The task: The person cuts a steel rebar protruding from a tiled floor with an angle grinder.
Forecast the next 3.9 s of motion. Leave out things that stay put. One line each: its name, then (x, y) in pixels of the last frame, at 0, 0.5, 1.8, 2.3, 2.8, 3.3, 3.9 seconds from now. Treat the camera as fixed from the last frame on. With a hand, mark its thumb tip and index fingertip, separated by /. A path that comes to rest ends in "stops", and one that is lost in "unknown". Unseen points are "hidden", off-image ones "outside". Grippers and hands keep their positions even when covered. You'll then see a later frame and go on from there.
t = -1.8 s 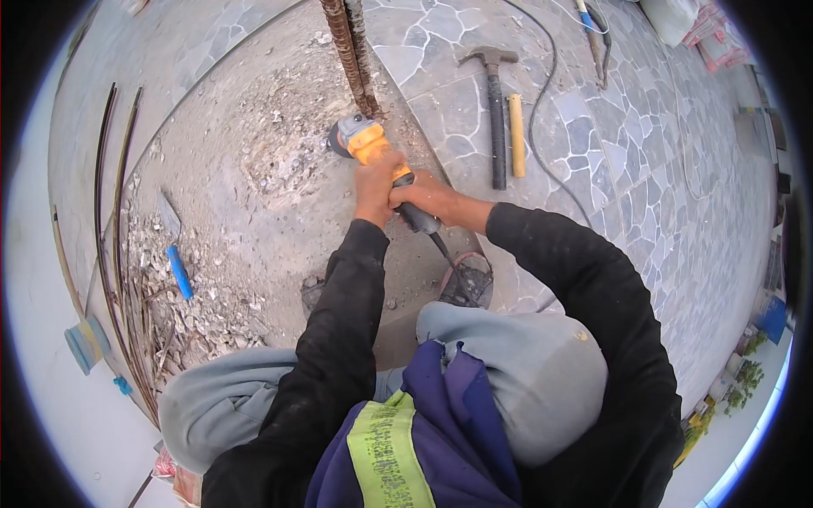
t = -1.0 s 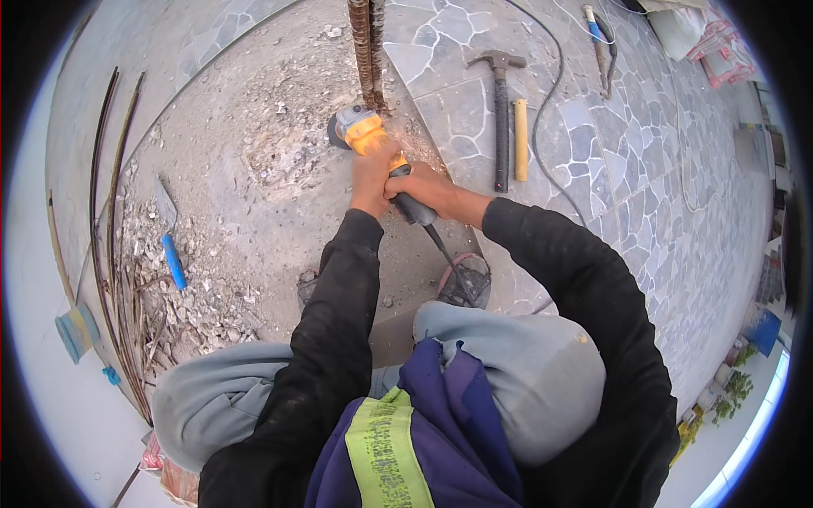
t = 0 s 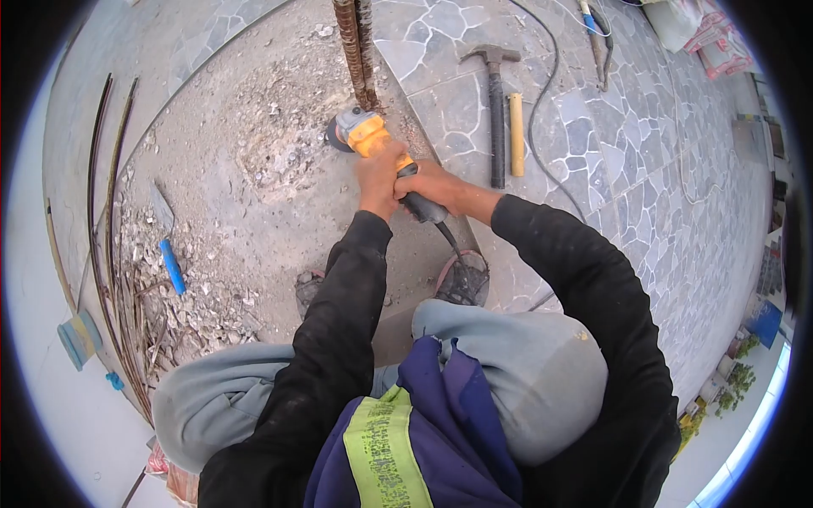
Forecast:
yellow and black angle grinder: (382, 152) (383, 153) (556, 127) (563, 119) (593, 123) (602, 146) (600, 147)
left hand: (399, 144)/(397, 148) (402, 143)/(399, 148) (555, 214)/(535, 147) (544, 210)/(545, 163) unknown
right hand: (396, 194)/(394, 194) (398, 194)/(397, 194) (540, 149)/(529, 146) (548, 138)/(539, 139) (575, 137)/(589, 140) (585, 160)/(613, 161) (587, 162)/(614, 158)

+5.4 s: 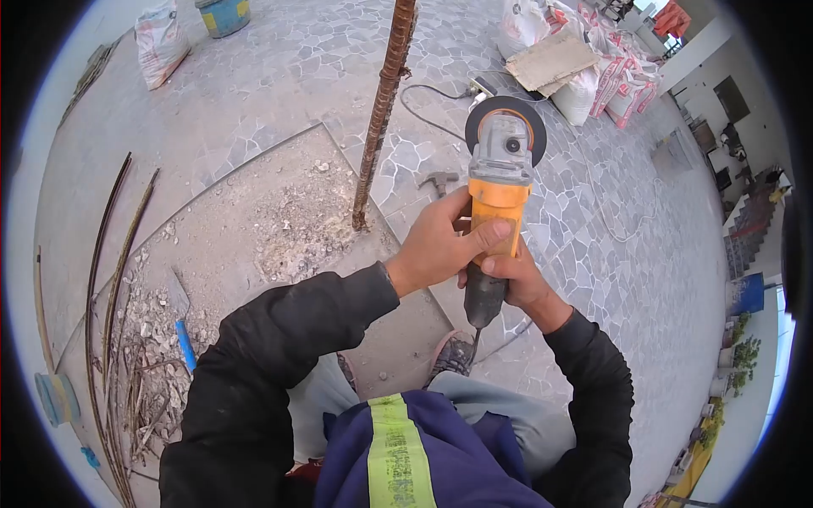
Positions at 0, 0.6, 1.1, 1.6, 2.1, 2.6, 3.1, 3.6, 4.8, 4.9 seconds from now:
yellow and black angle grinder: (497, 213) (547, 149) (496, 168) (458, 175) (410, 177) (401, 170) (399, 177) (397, 182) (486, 182) (541, 167)
left hand: (508, 228)/(498, 199) (546, 260)/(547, 239) (500, 267)/(494, 203) (513, 272)/(507, 219) (497, 257)/(491, 239) (494, 251)/(488, 231) (494, 255)/(488, 238) (491, 262)/(484, 242) (493, 257)/(483, 228) (498, 261)/(487, 221)
right hand: (481, 264)/(465, 237) (568, 198)/(526, 153) (513, 173)/(510, 157) (484, 194)/(482, 177) (454, 194)/(453, 170) (447, 191)/(451, 174) (446, 195)/(449, 180) (446, 204)/(447, 186) (460, 191)/(466, 175) (485, 172)/(489, 165)

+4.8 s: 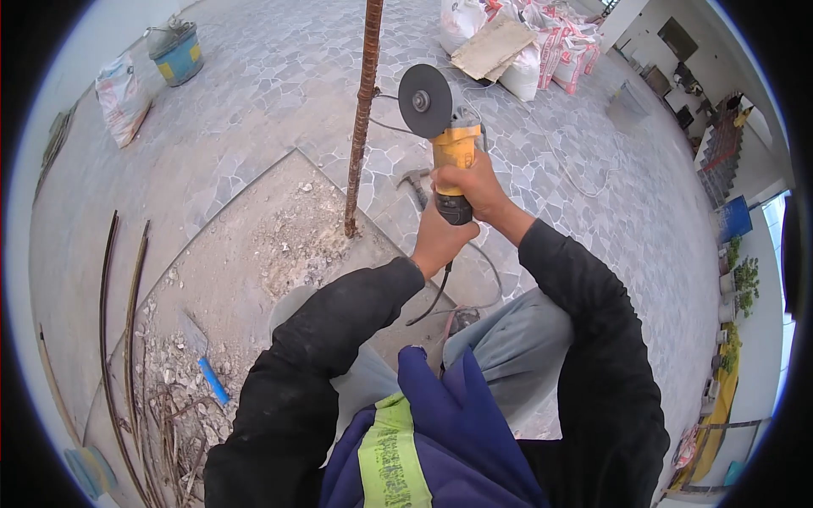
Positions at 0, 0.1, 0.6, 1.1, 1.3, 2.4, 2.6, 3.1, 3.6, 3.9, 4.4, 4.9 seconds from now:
yellow and black angle grinder: (451, 152) (485, 134) (477, 152) (456, 170) (447, 169) (473, 154) (495, 167) (510, 171) stops
short pale wooden stick: (441, 210) (441, 210) (441, 210) (441, 210) (441, 210) (441, 210) (441, 210) (441, 210) (441, 210) (445, 210) (451, 181) (433, 112)
left hand: (473, 225)/(460, 203) (478, 226)/(461, 197) (472, 233)/(465, 191) (480, 228)/(474, 210) (489, 235)/(487, 227) (424, 297)/(427, 284) (422, 302)/(427, 291) (429, 278)/(432, 268) (430, 274)/(432, 263) (429, 250)/(432, 238) (329, 144)/(332, 135) (310, 138)/(313, 130)
right hand: (435, 176)/(436, 163) (451, 157)/(453, 151) (474, 153)/(477, 154) (469, 161)/(469, 162) (465, 172)/(461, 171) (474, 164)/(481, 167) (490, 184)/(493, 195) (492, 209)/(512, 198) (490, 206)/(501, 200) (437, 225)/(446, 218) (453, 182)/(447, 184) (430, 111)/(416, 127)

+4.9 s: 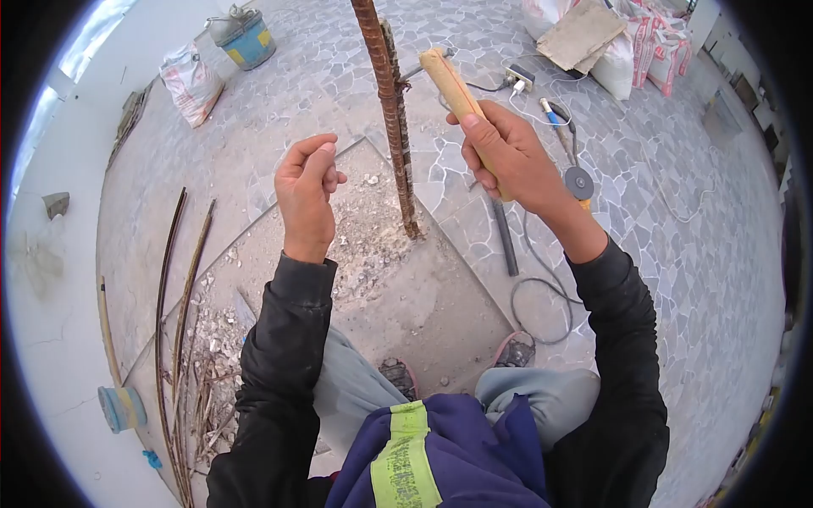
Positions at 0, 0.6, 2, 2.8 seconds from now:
short pale wooden stick: (467, 117) (460, 128) (443, 112) hidden
left hand: (327, 147)/(333, 137) (345, 142)/(350, 133) (362, 95)/(380, 86) (354, 106)/(360, 94)
right hand: (466, 115)/(454, 134) (472, 148)/(469, 116) (440, 97)/(428, 127) (468, 95)/(474, 107)

